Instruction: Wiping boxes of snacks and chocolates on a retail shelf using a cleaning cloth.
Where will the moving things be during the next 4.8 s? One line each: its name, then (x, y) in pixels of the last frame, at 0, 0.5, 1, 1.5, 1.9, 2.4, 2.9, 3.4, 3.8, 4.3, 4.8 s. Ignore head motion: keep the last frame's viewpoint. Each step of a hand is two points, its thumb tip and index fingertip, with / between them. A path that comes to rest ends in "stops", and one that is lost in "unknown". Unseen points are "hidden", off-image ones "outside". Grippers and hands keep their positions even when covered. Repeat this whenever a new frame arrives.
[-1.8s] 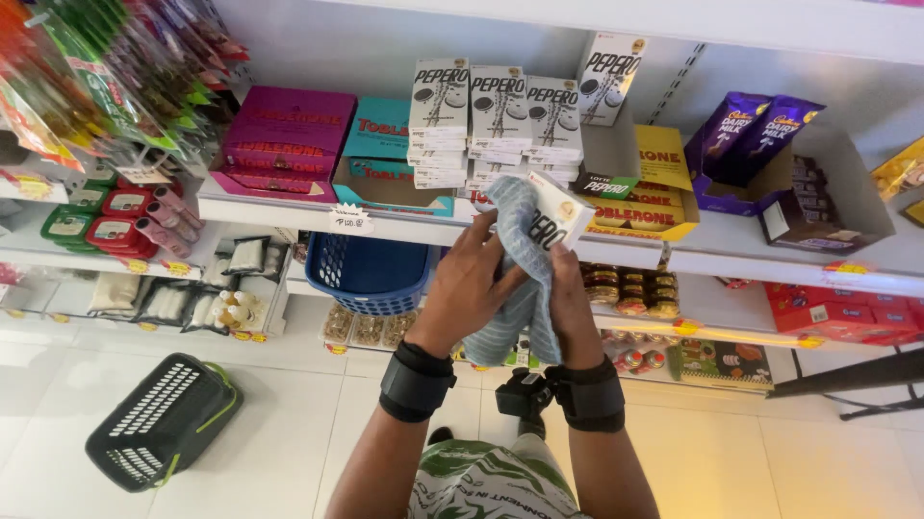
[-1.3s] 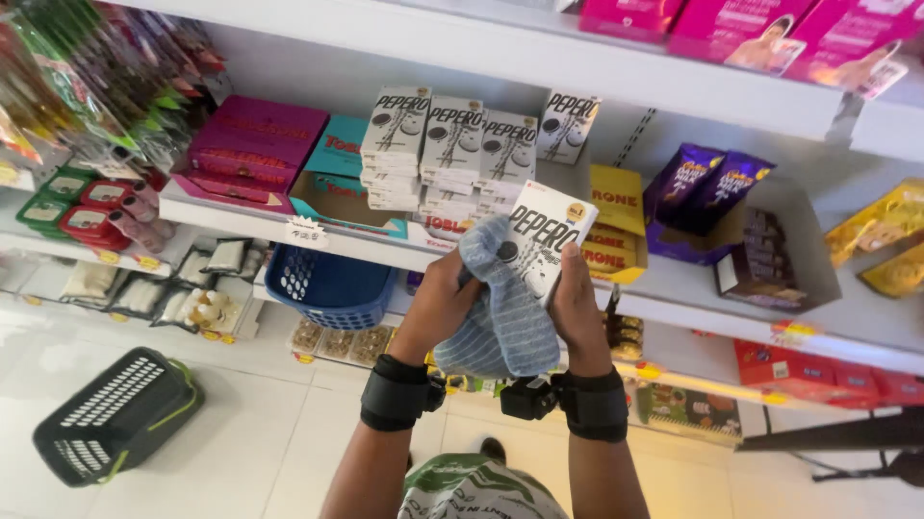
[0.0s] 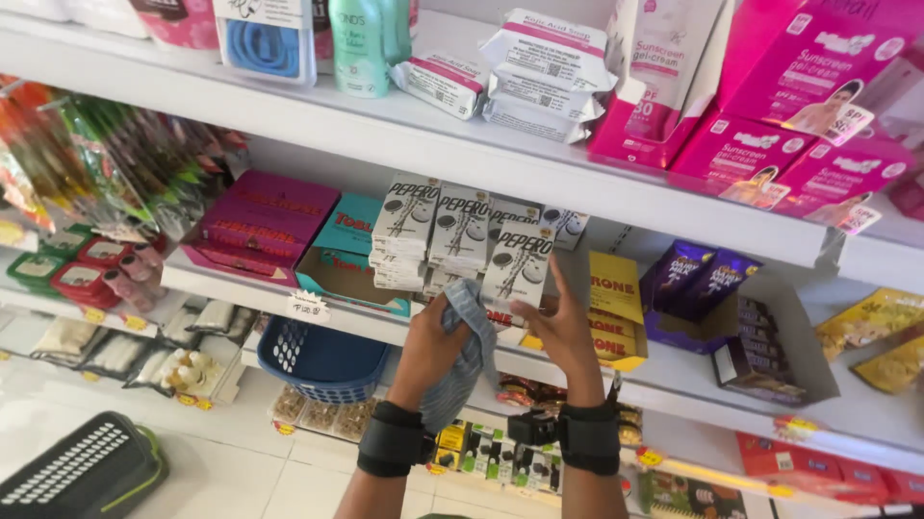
blue striped cleaning cloth: (462, 350) (460, 336) (473, 342) (555, 367) (586, 354) (590, 296) (586, 287) (584, 273) (531, 334) (450, 334) (447, 378)
white Pepero box: (517, 268) (513, 242) stops
white Pepero box: (566, 228) (566, 228) (566, 228) (566, 228) (566, 228) (566, 228) (591, 232) (619, 237) (666, 330) (552, 355) (480, 378)
left hand: (468, 322)/(462, 288) (471, 312)/(469, 285) (485, 320)/(487, 291) (566, 351)/(571, 320) (601, 341)/(596, 308) (597, 258)/(591, 227) (606, 248)/(590, 230) (571, 283)/(565, 246) (506, 314)/(515, 286) (446, 329)/(460, 312) (457, 387)/(440, 338)
right hand: (512, 306)/(554, 256) (525, 280)/(545, 253) (535, 283)/(555, 251) (591, 323)/(578, 303) (619, 311)/(602, 284) (602, 225)/(592, 197) (590, 213)/(593, 202) (637, 225)/(656, 194) (685, 327)/(703, 304) (564, 357)/(585, 330) (475, 399)/(478, 367)

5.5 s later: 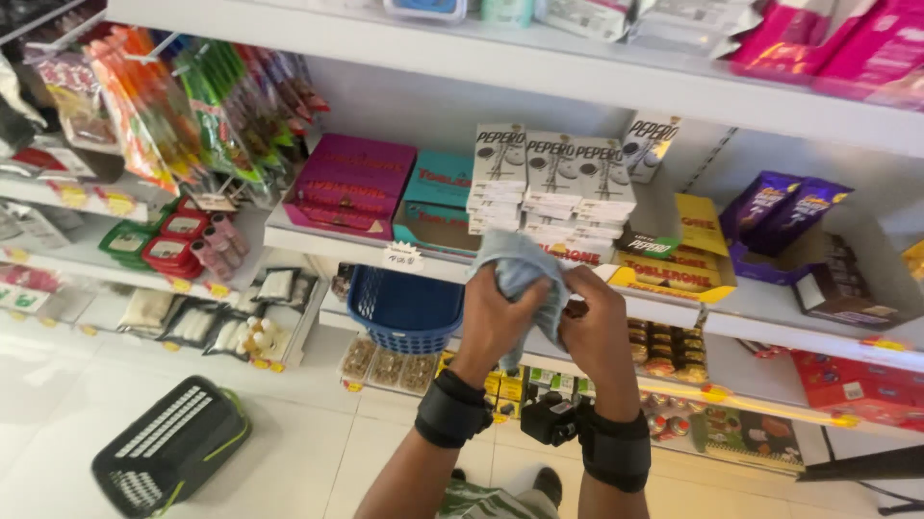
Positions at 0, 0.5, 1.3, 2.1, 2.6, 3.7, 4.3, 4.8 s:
blue striped cleaning cloth: (523, 281) (519, 266) (554, 271) (495, 257) (463, 269) (511, 286) stops
white Pepero box: (587, 293) (575, 294) (616, 235) (568, 253) (529, 249) (560, 261) (549, 245) (551, 222)
left hand: (531, 276)/(520, 271) (543, 286)/(529, 260) (565, 284)/(559, 249) (510, 279)/(504, 245) (499, 240)/(492, 205) (523, 309)/(518, 239) (515, 292)/(514, 248) (504, 274)/(508, 253)
right hand: (554, 311)/(549, 278) (545, 300)/(548, 268) (625, 243)/(627, 217) (593, 262)/(591, 200) (546, 245)/(569, 201) (577, 267)/(601, 210) (578, 252)/(595, 212) (562, 242)/(593, 204)

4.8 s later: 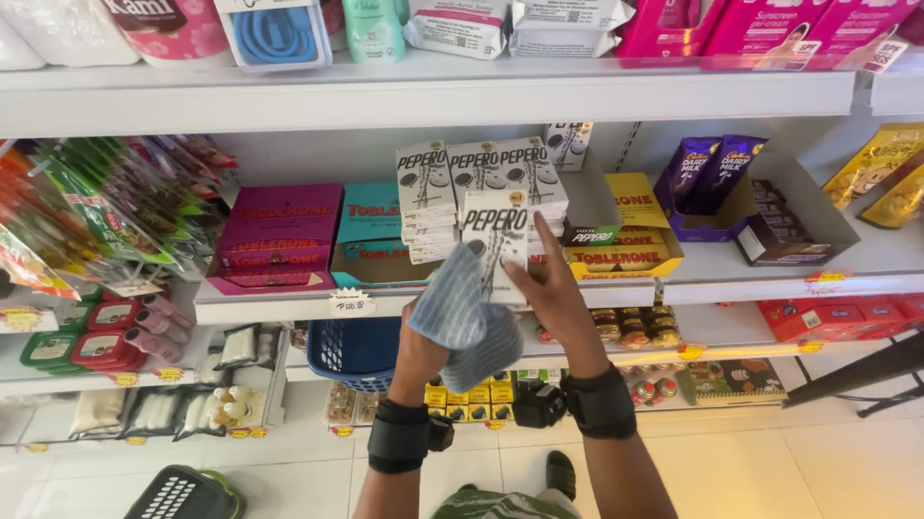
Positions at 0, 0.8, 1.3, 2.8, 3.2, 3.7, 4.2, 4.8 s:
blue striped cleaning cloth: (465, 317) (460, 272) (469, 274) (589, 198) (593, 194) (609, 189) (568, 222) (500, 279)
white Pepero box: (495, 248) (486, 191) (492, 171) stops
white Pepero box: (567, 146) (567, 146) (567, 146) (567, 146) (584, 142) (605, 137) (691, 155) (553, 252)
left hand: (458, 309)/(458, 287) (464, 255)/(453, 229) (474, 262)/(467, 236) (595, 139)/(589, 125) (603, 149)/(590, 136) (608, 169)/(602, 148) (570, 238)/(554, 215) (513, 279)/(502, 252)
right hand: (509, 268)/(534, 220) (502, 230)/(517, 194) (512, 218)/(517, 185) (594, 136)/(588, 122) (589, 145)/(590, 136) (589, 149)/(595, 111) (684, 136)/(719, 94) (565, 266)/(562, 248)

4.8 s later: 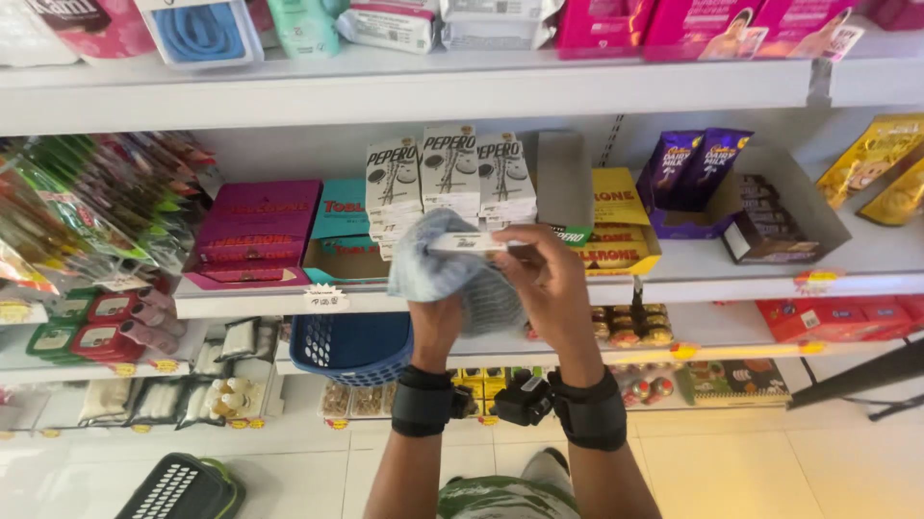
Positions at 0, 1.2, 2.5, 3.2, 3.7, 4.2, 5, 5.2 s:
blue striped cleaning cloth: (448, 270) (408, 295) (401, 303) (416, 304) (412, 304) (449, 284) (508, 270) (547, 263)
white Pepero box: (476, 242) (447, 268) (443, 268) (470, 279) (451, 254) (487, 243) (573, 214) (618, 201)
left hand: (461, 269)/(450, 243) (433, 281)/(402, 239) (430, 306)/(419, 271) (456, 310)/(430, 244) (444, 303)/(424, 272) (455, 311)/(448, 251) (499, 257)/(504, 229) (542, 240)/(544, 211)
right hand: (501, 257)/(500, 238) (483, 262)/(491, 237) (436, 294)/(474, 242) (486, 287)/(474, 262) (476, 258)/(499, 217) (469, 279)/(490, 228) (589, 224)/(586, 206) (627, 205)/(635, 182)

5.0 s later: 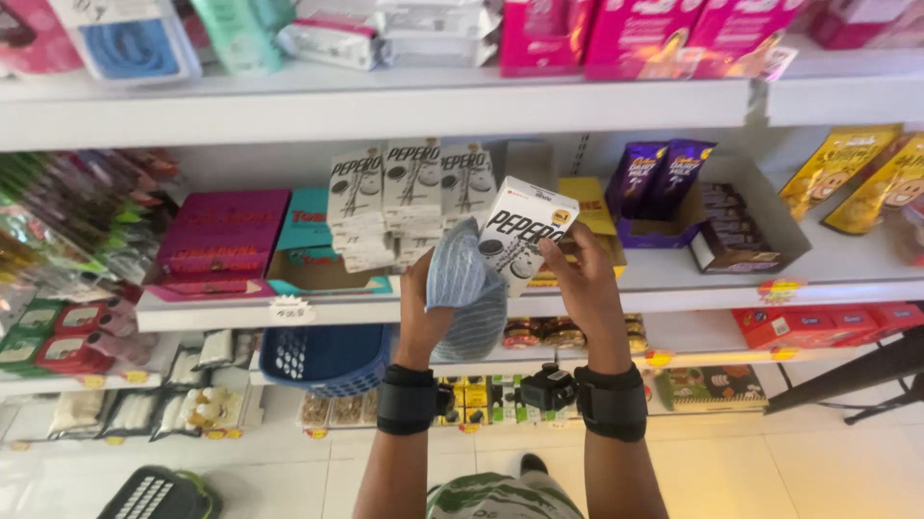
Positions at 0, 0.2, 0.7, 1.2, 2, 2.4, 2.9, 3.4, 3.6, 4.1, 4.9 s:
blue striped cleaning cloth: (466, 288) (505, 281) (528, 219) (529, 230) (542, 260) (541, 270) (545, 281) (521, 265) (488, 269) (392, 303) (353, 313)
white Pepero box: (411, 173) (411, 173) (411, 173) (411, 173) (411, 173) (411, 173) (411, 173) (411, 173) (411, 173) (397, 204) (372, 248)
white Pepero box: (523, 234) (571, 220) (586, 170) (540, 155) (539, 164) (533, 170) (525, 170) stops
left hand: (458, 275)/(462, 247) (500, 257)/(502, 229) (530, 195)/(516, 180) (530, 200)/(524, 193) (557, 242)/(547, 230) (546, 250)/(536, 243) (550, 266)/(541, 257) (514, 265)/(508, 242) (483, 265)/(473, 232) (394, 297)/(383, 265) (360, 309)/(356, 280)
right hand: (545, 242)/(544, 224) (582, 223)/(591, 200) (581, 146)/(601, 116) (544, 138)/(552, 94) (569, 97)/(574, 78) (571, 101)/(577, 85) (564, 153)/(560, 139) (570, 196)/(565, 177) (536, 229)/(530, 209) (424, 266)/(417, 212) (408, 296)/(432, 292)

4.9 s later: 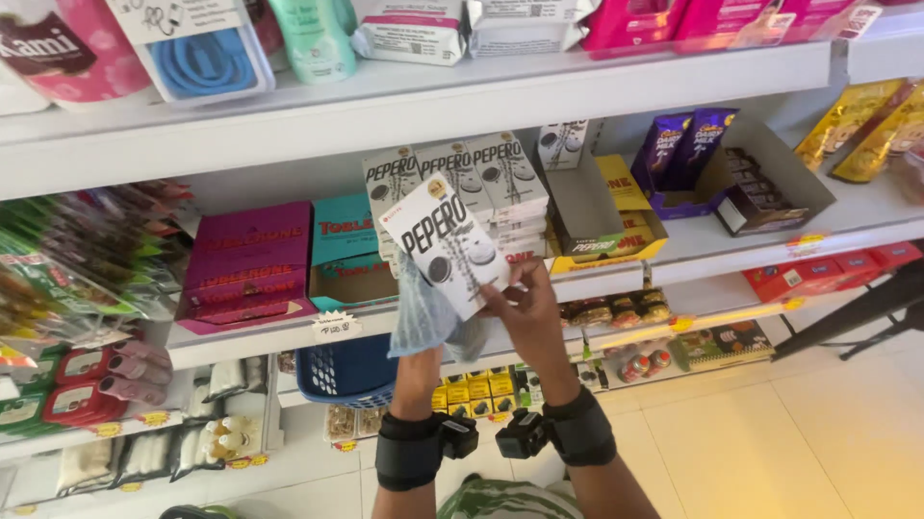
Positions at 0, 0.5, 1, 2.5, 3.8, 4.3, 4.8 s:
blue striped cleaning cloth: (424, 314) (410, 289) (340, 315) (456, 366) (414, 363) (455, 346) (425, 341)
white Pepero box: (445, 245) (453, 289) (471, 281) (497, 303) (477, 337) (490, 345) (478, 318)
left hand: (433, 310)/(422, 280) (429, 294)/(395, 261) (340, 323)/(326, 292) (451, 348)/(447, 300) (378, 304)/(388, 274) (452, 338)/(454, 296) (418, 323)/(411, 294)
right hand: (489, 290)/(513, 284) (478, 331)/(482, 274) (503, 322)/(507, 272) (506, 301)/(514, 271) (485, 329)/(485, 296) (470, 339)/(484, 290) (493, 341)/(501, 310)

